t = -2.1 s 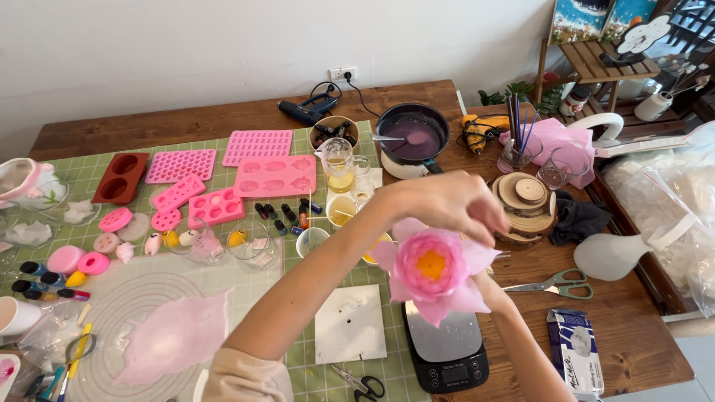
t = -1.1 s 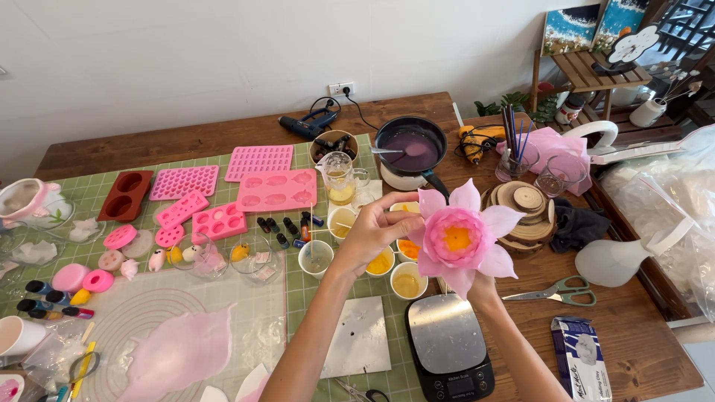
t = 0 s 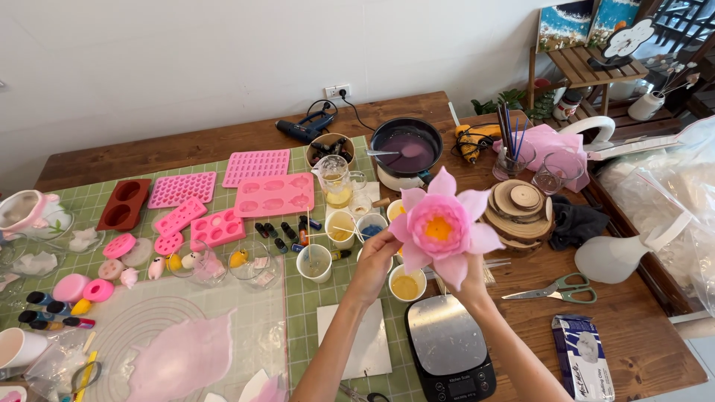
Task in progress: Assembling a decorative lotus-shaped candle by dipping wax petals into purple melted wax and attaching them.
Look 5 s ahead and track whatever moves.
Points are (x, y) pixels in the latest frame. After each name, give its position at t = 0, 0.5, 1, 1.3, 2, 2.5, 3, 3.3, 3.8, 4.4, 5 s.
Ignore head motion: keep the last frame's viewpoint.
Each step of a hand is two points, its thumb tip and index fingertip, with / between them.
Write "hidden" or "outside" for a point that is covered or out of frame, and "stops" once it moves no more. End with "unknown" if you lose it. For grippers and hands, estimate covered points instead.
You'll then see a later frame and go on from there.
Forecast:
pink wax lotus flower on a stem: (440, 229) (432, 242) (446, 239) (438, 242) (431, 234) (425, 252) (425, 256) (432, 262) (437, 253) (436, 248) (432, 248)
left hand: (400, 240)/(413, 229) (395, 238)/(408, 231) (411, 276)/(408, 220) (426, 280)/(409, 220) (412, 264)/(411, 236) (398, 261)/(401, 238) (397, 264)/(400, 242) (401, 268)/(407, 252) (413, 266)/(411, 240) (386, 232)/(392, 218) (415, 214)/(416, 194)
right hand: (425, 254)/(437, 225) (418, 262)/(426, 231) (425, 259)/(438, 231) (425, 259)/(432, 237) (418, 260)/(425, 234) (419, 276)/(424, 244) (424, 289)/(425, 249) (432, 288)/(433, 258) (423, 279)/(434, 245) (427, 274)/(431, 253) (422, 271)/(426, 252)

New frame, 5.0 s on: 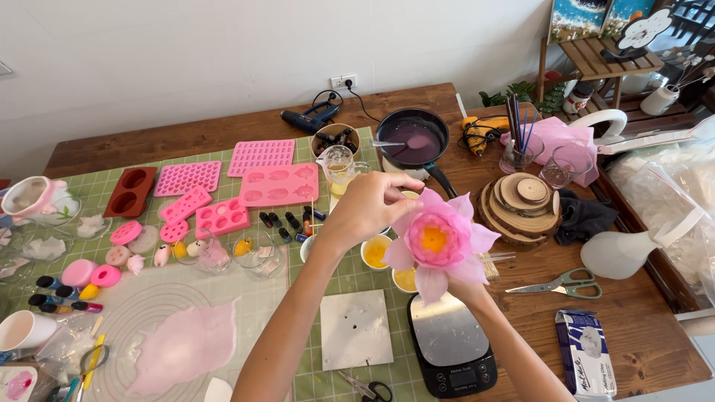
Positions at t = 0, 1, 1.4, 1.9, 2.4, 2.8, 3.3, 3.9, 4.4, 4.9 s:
pink wax lotus flower on a stem: (436, 241) (446, 223) (445, 223) (453, 228) (454, 242) (451, 244) (452, 247) (444, 231) (450, 230) (453, 233)
left hand: (418, 206)/(420, 186) (425, 242)/(410, 230) (422, 246)/(408, 223) (431, 251)/(418, 218) (433, 263)/(421, 209) (428, 266)/(420, 214) (429, 268)/(425, 217) (416, 249)/(405, 208) (428, 258)/(434, 249) (430, 268)/(436, 265)
right hand: (426, 264)/(430, 246) (439, 258)/(426, 222) (451, 244)/(428, 214) (452, 247)/(435, 222) (444, 270)/(447, 250) (447, 271)/(452, 252) (447, 275)/(450, 251) (433, 258)/(434, 228) (434, 247)/(437, 217) (439, 256)/(445, 224)

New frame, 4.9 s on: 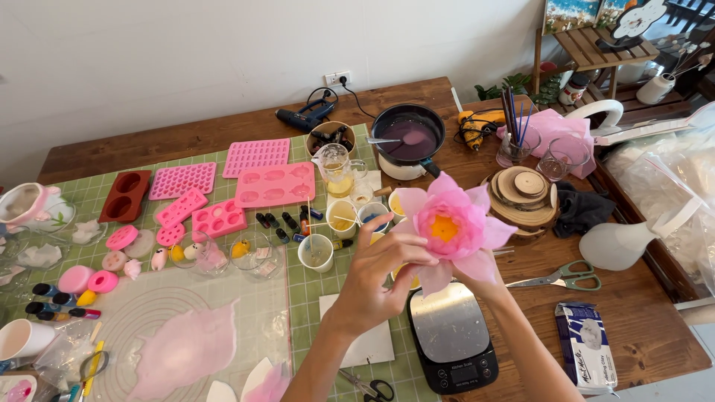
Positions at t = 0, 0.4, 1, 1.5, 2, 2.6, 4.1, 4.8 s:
pink wax lotus flower on a stem: (448, 228) (452, 229) (452, 231) (445, 226) (446, 225) (449, 223) (446, 230) (435, 241)
left hand: (423, 265)/(428, 262) (426, 258)/(420, 220) (418, 254)/(424, 221) (454, 258)/(433, 197) (457, 261)/(445, 201) (474, 275)/(469, 242) (431, 216)/(426, 195) (431, 192)/(418, 195)
right hand: (434, 252)/(439, 219) (440, 256)/(455, 218) (437, 254)/(449, 215) (452, 243)/(451, 214) (432, 246)/(445, 211) (448, 242)/(451, 213) (431, 246)/(436, 212) (427, 267)/(432, 225)

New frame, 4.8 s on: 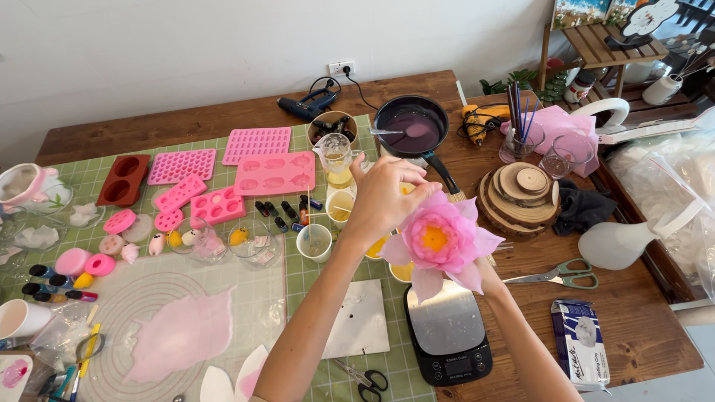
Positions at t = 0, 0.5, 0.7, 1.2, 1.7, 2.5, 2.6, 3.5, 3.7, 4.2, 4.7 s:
pink wax lotus flower on a stem: (438, 239) (434, 241) (432, 243) (448, 229) (452, 220) (452, 222) (448, 219) (431, 228) (423, 232) (422, 239) (429, 240)
left hand: (437, 189)/(424, 192) (449, 210)/(435, 183) (447, 204)/(433, 179) (412, 165)/(409, 157) (426, 254)/(437, 274) (408, 250)/(410, 243) (411, 250)/(408, 232) (417, 256)/(414, 226) (405, 251)/(401, 219) (407, 266)/(405, 229) (402, 250)/(401, 211)
right hand: (429, 264)/(436, 223) (434, 268)/(439, 229) (439, 264)/(443, 230) (430, 245)/(434, 210) (443, 237)/(445, 215) (436, 238)/(442, 211) (442, 240)/(447, 214) (431, 260)/(440, 222) (424, 267)/(424, 229) (415, 271)/(420, 229) (415, 269)/(421, 226)

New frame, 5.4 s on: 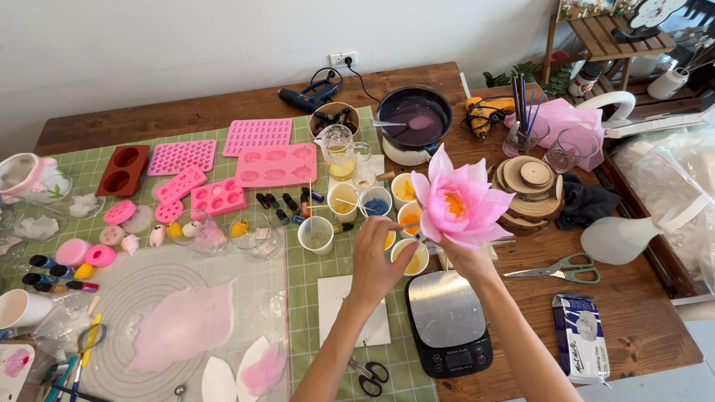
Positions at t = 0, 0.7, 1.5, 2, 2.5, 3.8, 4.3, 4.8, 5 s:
pink wax lotus flower on a stem: (458, 205) (389, 250) (370, 262) (341, 279) (295, 292) (282, 265) (248, 228) (231, 241) (243, 258)
left hand: (415, 246)/(399, 227) (379, 285)/(374, 251) (362, 291)/(360, 271) (316, 299)/(315, 260) (262, 274)/(281, 256) (219, 260)/(223, 244) (232, 257)/(231, 229) (234, 269)/(239, 237) (234, 287)/(247, 257)
right hand: (438, 233)/(438, 199) (403, 282)/(389, 246) (385, 295)/(367, 259) (364, 306)/(346, 264) (315, 327)/(312, 277) (257, 266)/(278, 250) (219, 267)/(255, 228) (217, 286)/(245, 236) (231, 301)/(248, 254)

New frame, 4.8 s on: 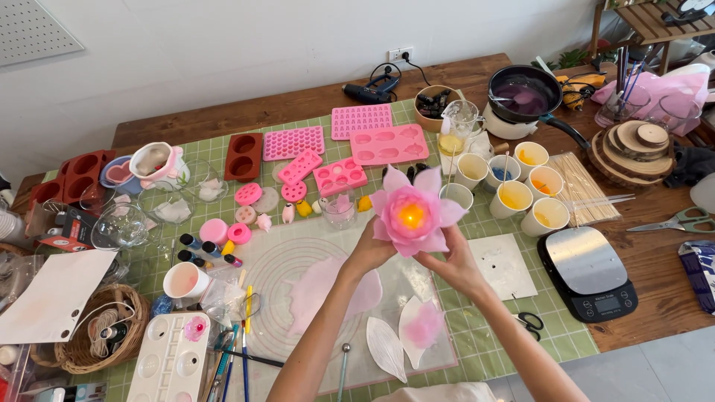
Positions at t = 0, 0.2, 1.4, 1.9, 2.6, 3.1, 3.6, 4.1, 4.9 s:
pink wax lotus flower on a stem: (412, 214) (425, 230) (440, 244) (450, 243) (508, 197) (511, 182) (506, 162) (501, 175) (458, 211)
left hand: (415, 242)/(409, 212) (424, 257)/(425, 230) (463, 245)/(465, 242) (376, 196)/(392, 193) (398, 215)/(409, 226) (426, 215)/(436, 219) (458, 207)/(468, 214) (466, 229)/(456, 206) (447, 239)/(444, 217)
right hand: (416, 255)/(431, 208) (420, 271)/(423, 227) (424, 269)/(432, 234) (433, 261)/(452, 227) (528, 219)/(475, 196) (508, 204)/(486, 174) (522, 176)/(477, 165) (484, 195)/(480, 169) (442, 225)/(449, 202)

